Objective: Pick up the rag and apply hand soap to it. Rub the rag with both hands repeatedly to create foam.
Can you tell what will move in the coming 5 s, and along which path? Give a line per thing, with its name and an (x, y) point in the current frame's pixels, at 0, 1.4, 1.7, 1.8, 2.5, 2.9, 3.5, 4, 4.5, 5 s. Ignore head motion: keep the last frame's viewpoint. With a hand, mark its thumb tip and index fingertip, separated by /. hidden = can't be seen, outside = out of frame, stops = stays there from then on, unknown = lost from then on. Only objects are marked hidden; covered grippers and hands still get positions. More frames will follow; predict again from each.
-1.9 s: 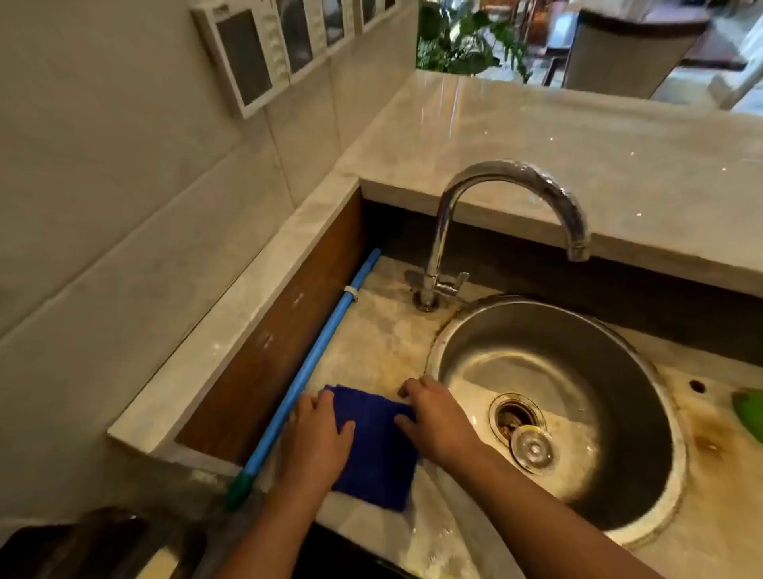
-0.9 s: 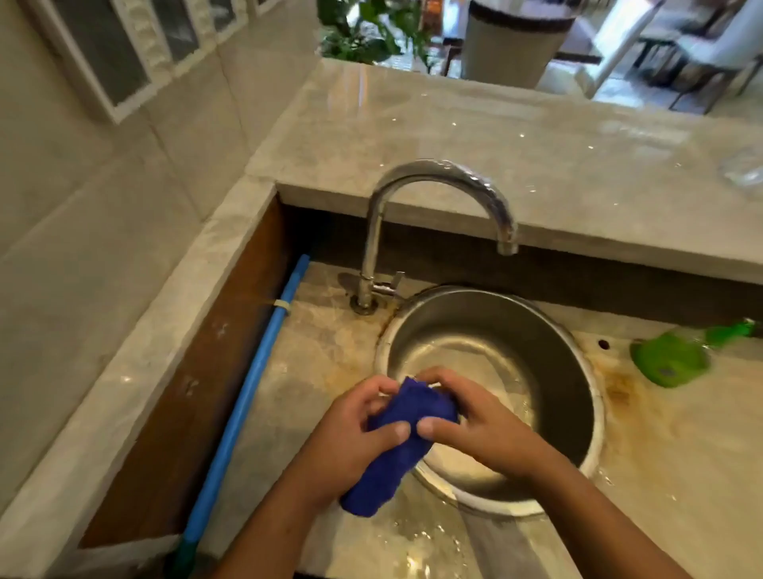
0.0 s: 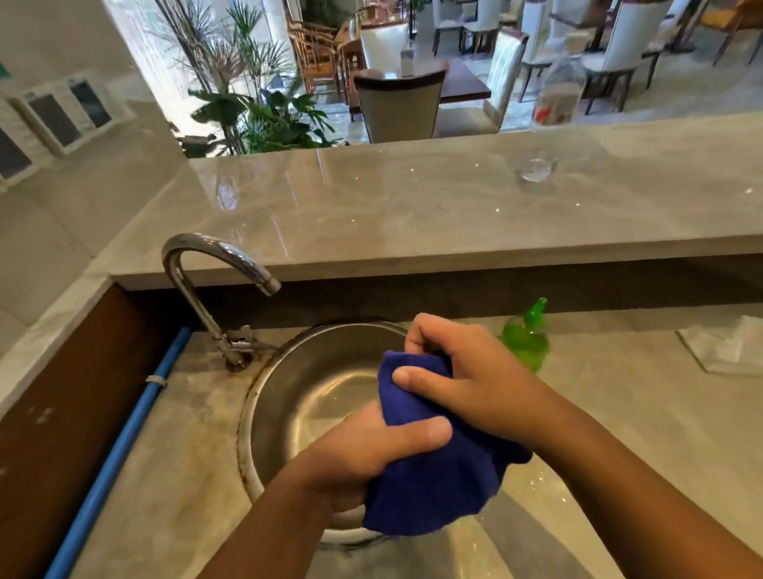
blue rag: (435, 454) (524, 339) (526, 337) (527, 337) (512, 343) (432, 346) (270, 427) (236, 405) (278, 428) (252, 420)
left hand: (461, 424)/(463, 385) (518, 316)/(525, 320) (514, 309)/(531, 309) (515, 310)/(529, 312) (494, 319)/(506, 317) (422, 327)/(443, 324) (242, 395)/(275, 397) (244, 393)/(292, 387) (244, 403)/(292, 394) (238, 389)/(282, 371)
right hand: (391, 369)/(407, 368) (499, 285)/(503, 303) (506, 290)/(510, 303) (508, 294)/(509, 306) (512, 284)/(517, 295) (487, 279)/(479, 301) (314, 366)/(294, 386) (199, 413)/(227, 416) (299, 371)/(295, 382) (228, 439)/(246, 465)

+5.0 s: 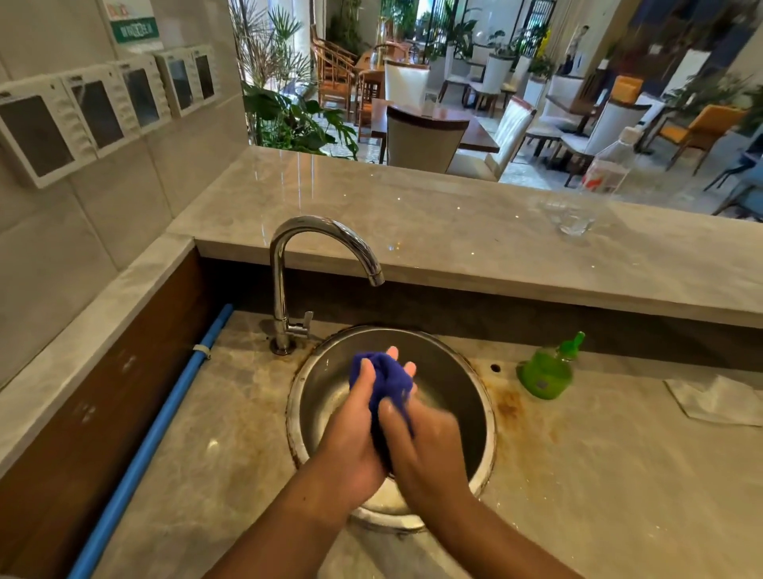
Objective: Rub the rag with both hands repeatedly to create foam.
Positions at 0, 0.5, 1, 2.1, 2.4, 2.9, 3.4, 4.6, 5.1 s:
blue rag: (386, 389) (423, 379) (400, 380) (408, 346) (406, 349) (397, 361) (392, 376) (410, 373) (390, 406)
left hand: (369, 361)/(405, 352) (417, 373)/(453, 375) (384, 350)/(427, 358) (399, 347)/(440, 347) (397, 359)/(433, 356) (387, 355)/(428, 355) (366, 330)/(404, 322) (382, 368)/(413, 361) (365, 351)/(380, 355)
right hand: (380, 400)/(381, 428) (429, 341)/(422, 360) (387, 402)/(377, 404) (415, 337)/(406, 338) (412, 322)/(405, 329) (395, 362)/(386, 366) (373, 421)/(369, 418) (423, 307)/(413, 311) (430, 372)/(410, 376)

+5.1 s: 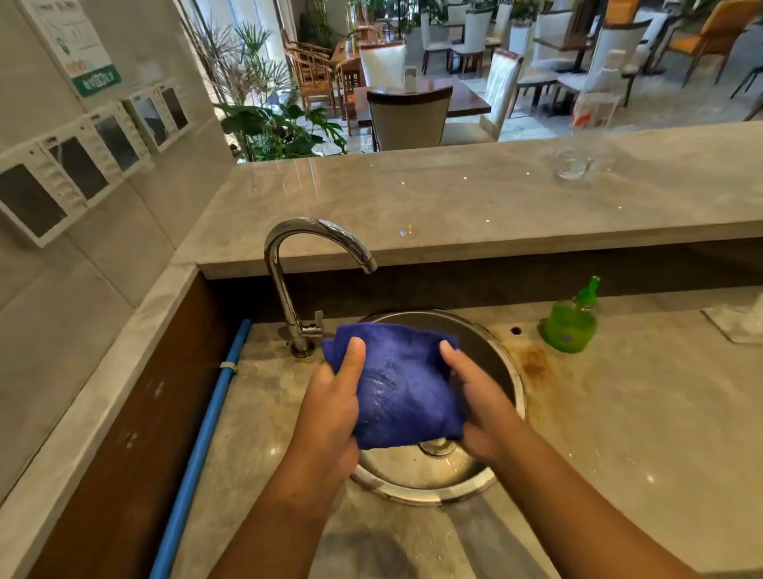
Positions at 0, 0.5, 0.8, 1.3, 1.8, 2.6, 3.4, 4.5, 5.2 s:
blue rag: (398, 386) (400, 393) (398, 400) (399, 373) (421, 351) (426, 359) (438, 337) (441, 338) (451, 363)
left hand: (361, 337)/(379, 339) (363, 355)/(372, 349) (363, 360)/(379, 361) (389, 353)/(403, 351) (403, 329)/(416, 342) (398, 309)/(414, 325) (410, 313)/(430, 336) (416, 306)/(431, 338) (422, 302)/(439, 329)
right hand: (433, 346)/(415, 354) (434, 363)/(424, 355) (411, 357)/(408, 365) (395, 345)/(385, 350) (425, 329)/(418, 341) (411, 360)/(403, 370) (430, 334)/(425, 350) (436, 343)/(431, 367) (436, 368)/(427, 391)

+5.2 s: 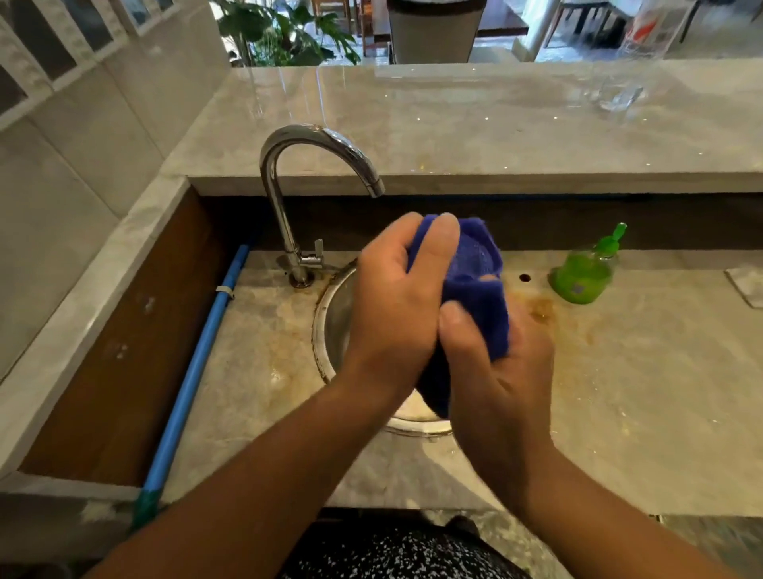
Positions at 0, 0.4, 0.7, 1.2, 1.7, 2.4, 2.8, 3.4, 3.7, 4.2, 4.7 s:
blue rag: (463, 289) (463, 287) (467, 279) (453, 262) (460, 212) (481, 212) (469, 215) (416, 261) (453, 251) (454, 273) (411, 280)
left hand: (436, 218)/(453, 251) (434, 230)/(452, 270) (436, 202)/(446, 251) (434, 241)/(451, 281) (450, 227)/(458, 263) (474, 231)/(484, 272) (445, 203)/(455, 251) (319, 178)/(341, 197) (449, 249)/(466, 274) (438, 262)/(457, 287) (385, 240)/(407, 268)
right hand: (446, 292)/(433, 316) (453, 297)/(445, 325) (459, 295)/(443, 314) (459, 248)/(444, 277) (466, 183)/(457, 204) (509, 178)/(485, 198) (466, 204)/(455, 221) (505, 211)/(488, 210) (457, 218)/(440, 238) (466, 244)/(449, 261) (398, 292)/(384, 308)

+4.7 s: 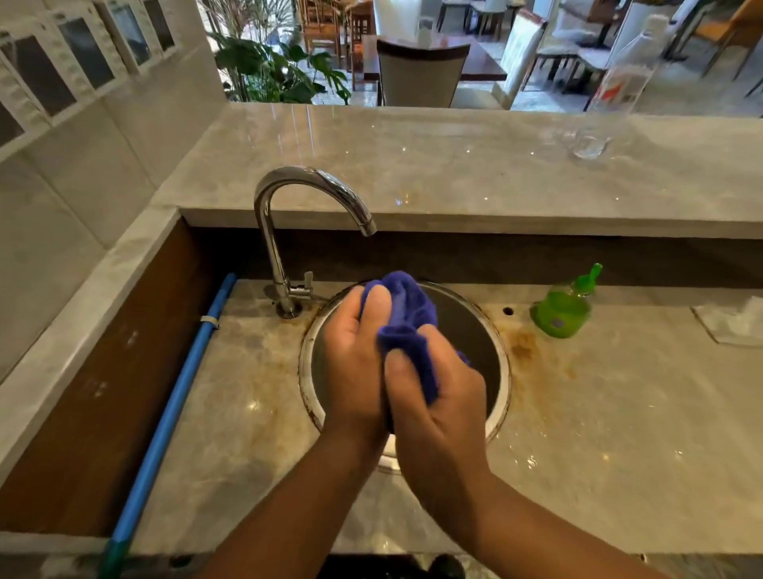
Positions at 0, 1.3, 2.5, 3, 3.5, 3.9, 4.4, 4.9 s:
blue rag: (405, 328) (550, 333) (378, 301) (428, 307) (406, 339) (417, 343) (405, 342) (405, 349)
left hand: (380, 287)/(400, 314) (547, 338)/(552, 351) (373, 290)/(396, 303) (430, 297)/(449, 317) (368, 277)/(386, 274) (370, 289)/(389, 285) (366, 308)/(407, 323) (379, 325)/(402, 333)
right hand: (393, 342)/(379, 356) (551, 315)/(551, 330) (382, 289)/(367, 305) (439, 283)/(425, 293) (437, 311)/(422, 315) (473, 294)/(404, 314) (408, 317)/(395, 296) (409, 315)/(407, 306)

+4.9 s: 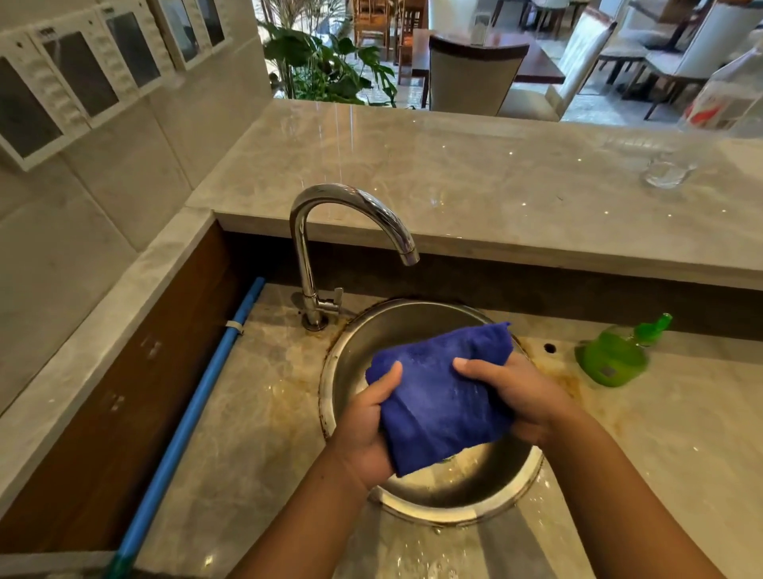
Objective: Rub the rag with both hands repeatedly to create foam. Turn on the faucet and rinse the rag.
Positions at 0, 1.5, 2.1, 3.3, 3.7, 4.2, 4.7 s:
blue rag: (439, 398) (295, 432) (292, 435) (397, 333) (396, 315) (406, 326) (417, 325)
left hand: (412, 369)/(435, 375) (265, 403)/(301, 401) (261, 406)/(295, 405) (387, 305)/(398, 312) (389, 297)/(411, 303) (397, 299)/(411, 309) (415, 322)/(412, 313)
right hand: (447, 362)/(445, 348) (331, 293)/(327, 298) (330, 299)/(326, 301) (413, 313)/(408, 311) (396, 290)/(396, 297) (429, 287)/(431, 286) (432, 286)/(435, 286)

